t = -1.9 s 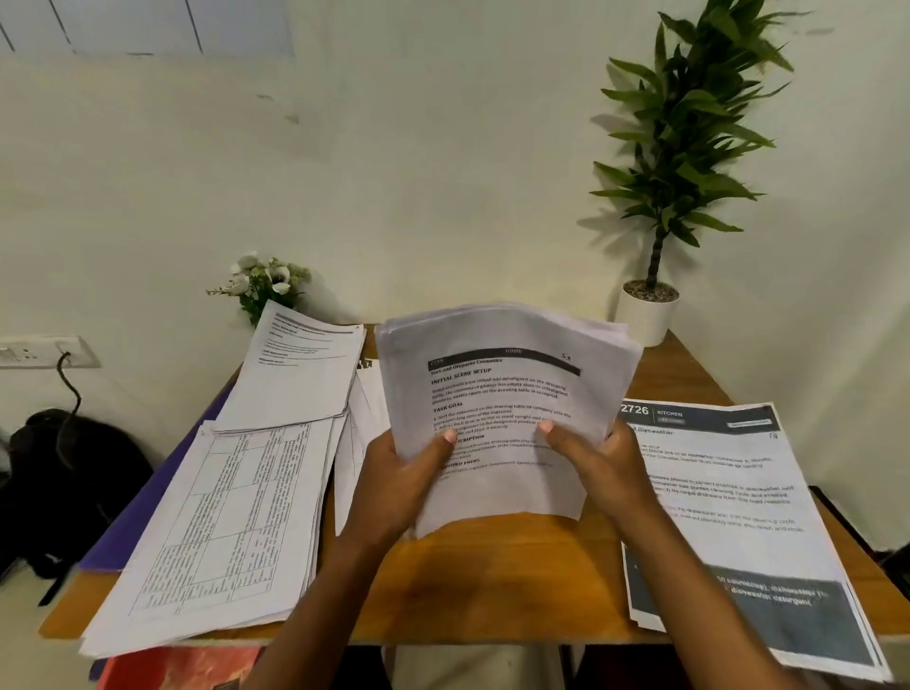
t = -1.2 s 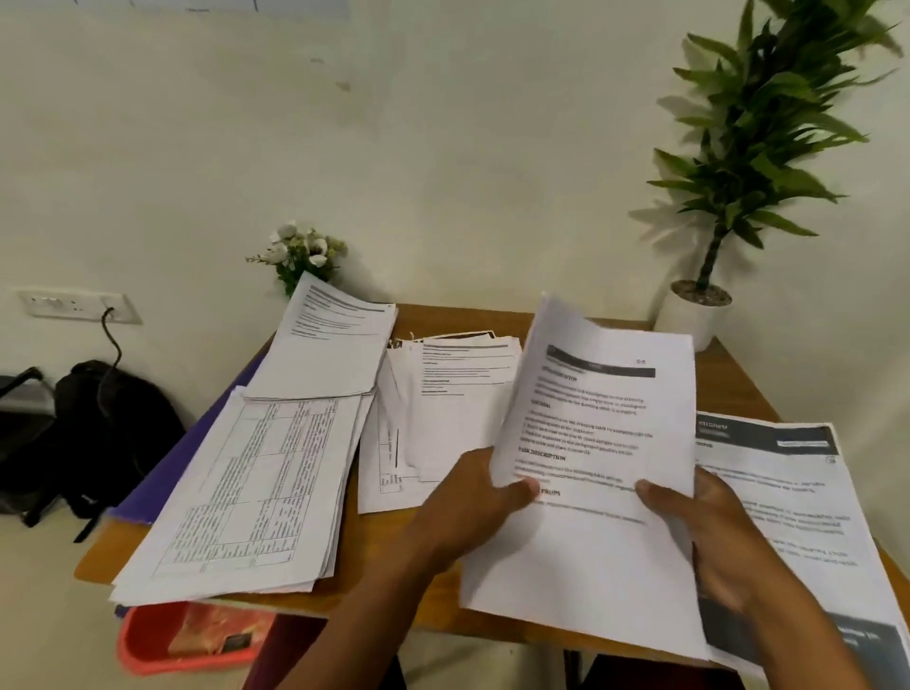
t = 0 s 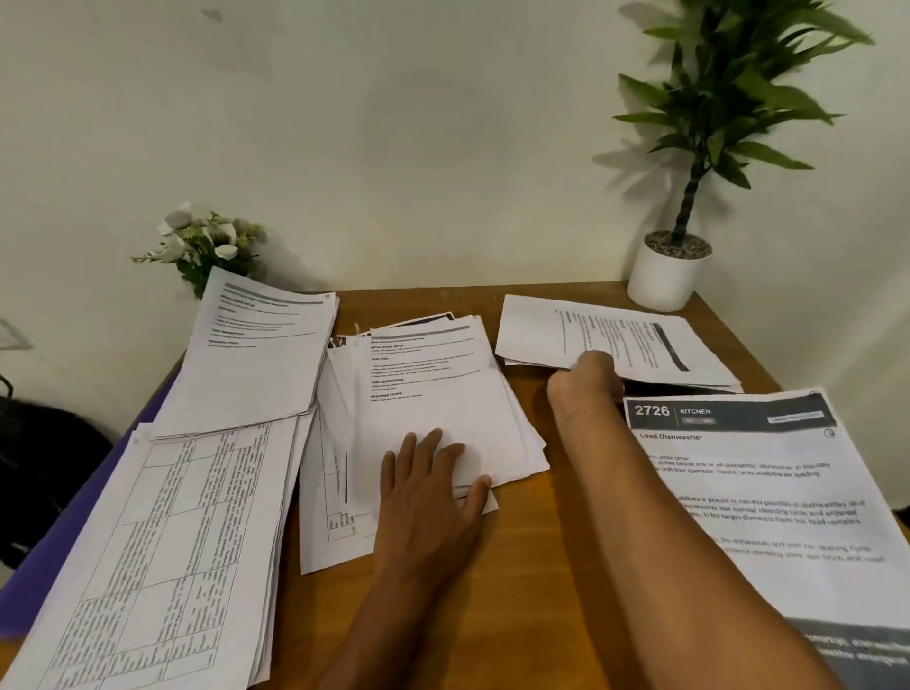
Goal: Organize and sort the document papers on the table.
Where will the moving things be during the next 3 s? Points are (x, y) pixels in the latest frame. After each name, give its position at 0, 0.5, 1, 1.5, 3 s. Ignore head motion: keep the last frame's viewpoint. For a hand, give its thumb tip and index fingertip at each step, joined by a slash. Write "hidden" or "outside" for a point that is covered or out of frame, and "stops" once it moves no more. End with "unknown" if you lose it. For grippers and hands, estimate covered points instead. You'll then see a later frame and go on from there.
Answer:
printed task sheets with gray headers: (434, 405) (434, 405) (434, 405) (429, 405) (464, 394)
left hand: (485, 477)/(460, 438) (493, 483)/(460, 440) (487, 478)/(462, 450) (474, 476)/(462, 457) (359, 458)/(366, 455)
right hand: (597, 362)/(607, 363) (551, 348)/(568, 339) (509, 436)/(522, 415) (497, 426)/(515, 396) (529, 433)/(552, 389)

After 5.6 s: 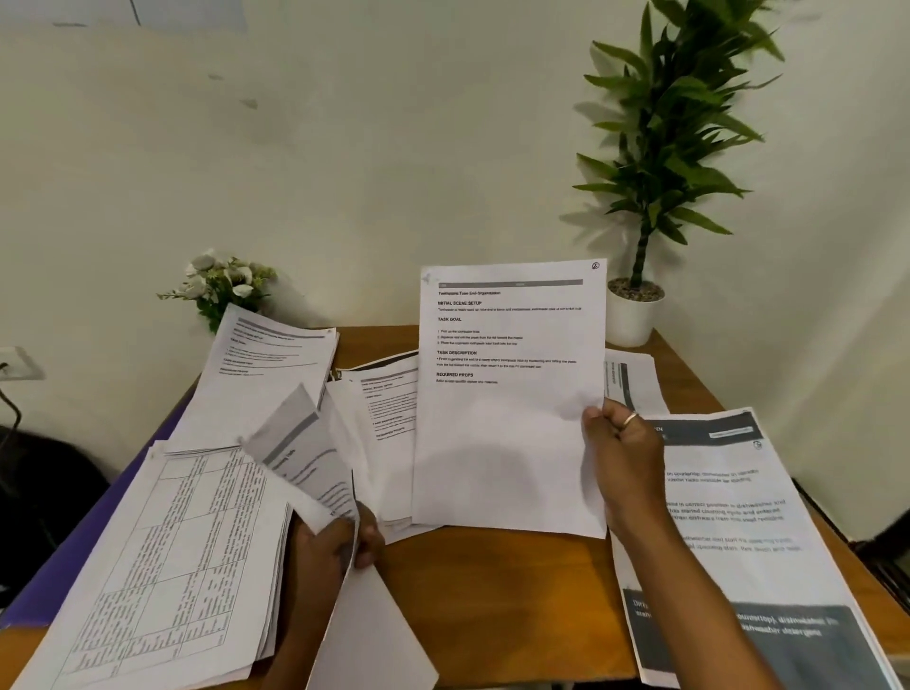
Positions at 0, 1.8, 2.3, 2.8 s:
printed task sheets with gray headers: (334, 541) hidden hidden (419, 519)
single printed task sheet: (512, 398) hidden hidden (437, 401)
single printed task sheet: (391, 427) (443, 400) (484, 391) (505, 434)
right hand: (592, 407)/(589, 396) (528, 422)/(519, 413) (568, 436)/(560, 424) (585, 468)/(571, 472)

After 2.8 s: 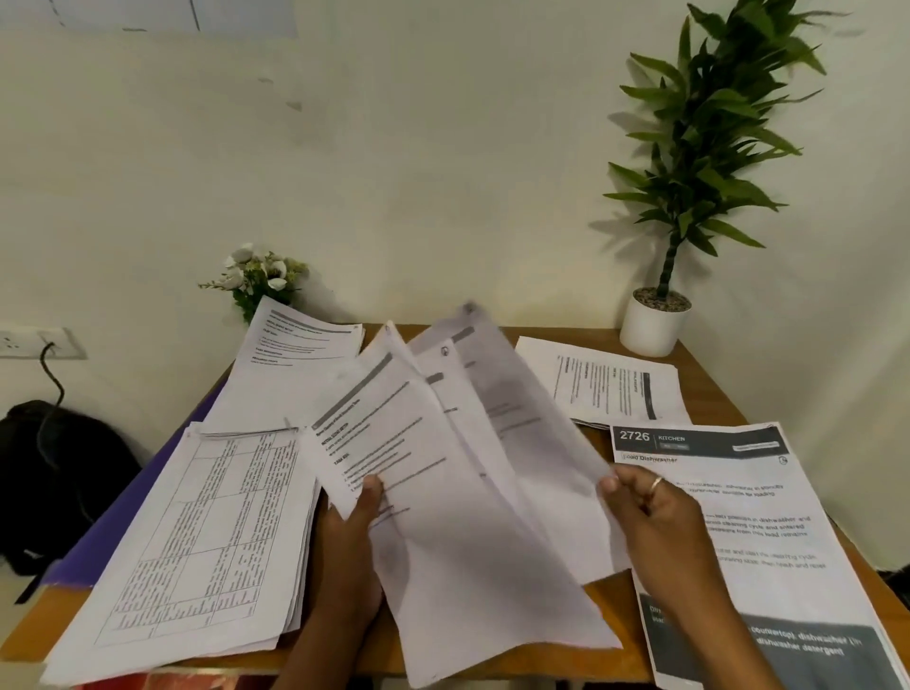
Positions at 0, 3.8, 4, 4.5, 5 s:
printed task sheets with gray headers: (441, 512) (369, 469) (454, 506) (462, 503) (493, 421)
single printed task sheet: hidden (513, 467) (550, 410) hidden hidden
left hand: (377, 470)/(362, 451) (372, 468)/(371, 461) (391, 483)/(383, 455) (405, 488)/(383, 454) (443, 425)/(398, 372)
right hand: (607, 472)/(593, 474) (570, 491)/(562, 476) (574, 501)/(562, 474) (553, 497)/(527, 512) (563, 414)/(580, 385)

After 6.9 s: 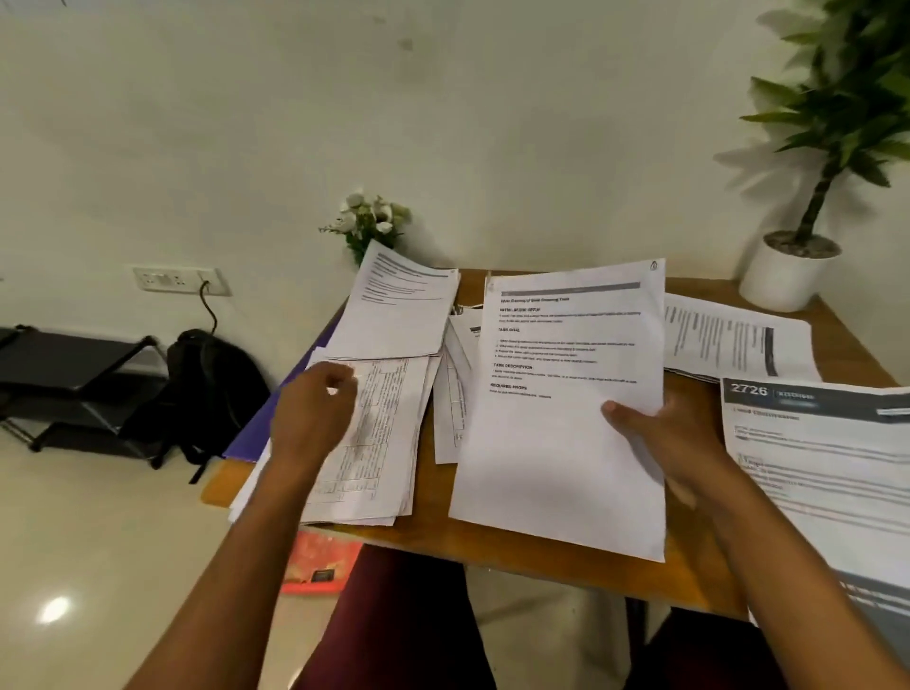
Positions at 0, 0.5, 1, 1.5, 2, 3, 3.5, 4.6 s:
printed task sheets with gray headers: (566, 405) (537, 417) (539, 421) (559, 427) (564, 426) (539, 394) (545, 388) (624, 419)
stack of numbered task sheets: (398, 304) (398, 304) (398, 304) (398, 304) (398, 304) (395, 313) (394, 290) (431, 370)
left hand: (350, 375)/(349, 372) (343, 425)/(297, 404) (404, 384)/(388, 366) (479, 390)/(460, 361) (477, 395)/(473, 372) (375, 301)/(350, 284) (363, 257)/(362, 256) (370, 327)/(383, 308)
right hand: (604, 401)/(610, 379) (572, 414)/(574, 388) (574, 420)/(576, 392) (595, 425)/(598, 407) (605, 416)/(598, 402) (587, 386)/(586, 370) (589, 382)/(592, 365) (675, 428)/(707, 379)

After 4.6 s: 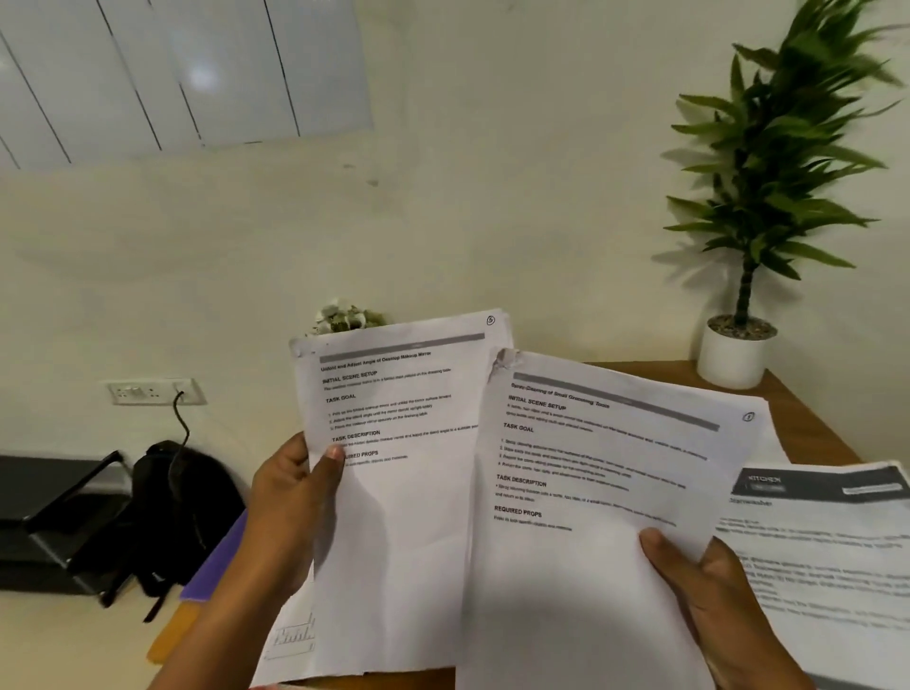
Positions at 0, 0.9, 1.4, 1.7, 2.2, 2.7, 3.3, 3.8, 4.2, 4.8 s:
printed task sheets with gray headers: (597, 526) (507, 560) (514, 577) (507, 579) (503, 586) (503, 592) (526, 598) (536, 599) (534, 589) (542, 587)
left hand: (337, 448)/(350, 428) (460, 514)/(466, 494) (484, 521)/(486, 520) (473, 525)/(480, 524) (472, 527)/(480, 524) (472, 528)/(483, 548) (463, 548)/(446, 579) (466, 546)/(453, 580) (469, 535)/(480, 555) (479, 533)/(447, 502)
right hand: (647, 534)/(669, 481) (518, 567)/(518, 498) (510, 574)/(512, 521) (494, 572)/(508, 527) (501, 562)/(516, 522) (501, 557)/(523, 513) (649, 495)/(601, 510) (626, 511)/(619, 515) (596, 499)/(593, 503) (585, 544)/(579, 525)

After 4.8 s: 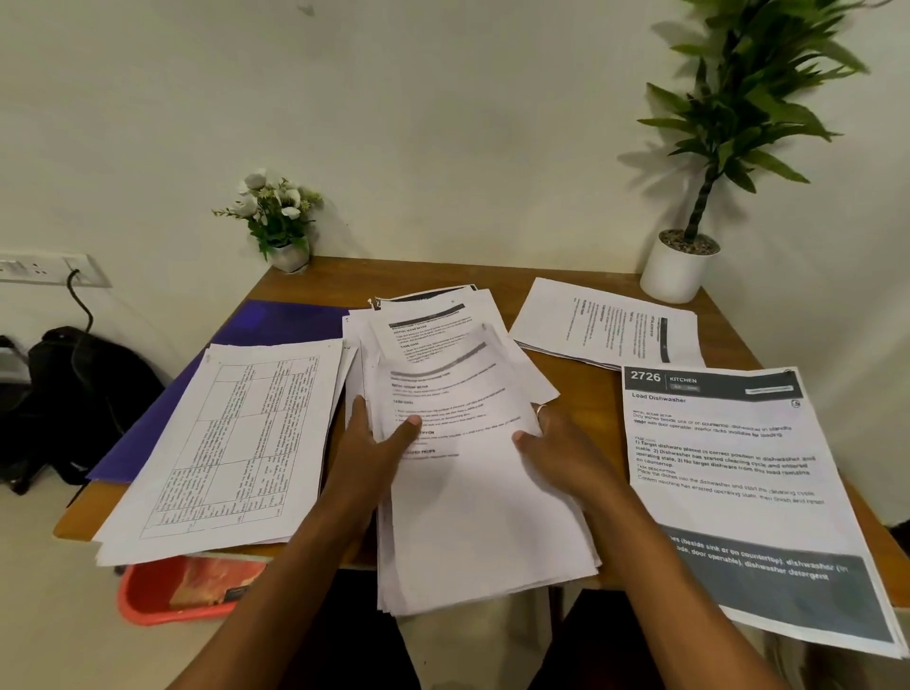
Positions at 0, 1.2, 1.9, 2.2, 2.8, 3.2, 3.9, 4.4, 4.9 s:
printed task sheets with gray headers: (472, 467) (494, 366) (482, 330) (435, 331) (304, 297) (320, 314) (327, 316) (317, 314) (317, 314)
left hand: (415, 419)/(384, 391) (440, 346)/(441, 345) (435, 407)/(421, 391) (366, 396)/(355, 370) (234, 342)/(237, 337) (258, 346)/(249, 348) (273, 337)/(244, 314) (422, 374)/(416, 368) (445, 378)/(396, 353)
right hand: (516, 430)/(513, 414) (538, 367)/(550, 349) (527, 406)/(531, 400) (476, 379)/(475, 370) (411, 435)/(405, 438) (418, 436)/(409, 432) (423, 437)/(411, 430) (432, 429)/(419, 423) (460, 415)/(446, 412)

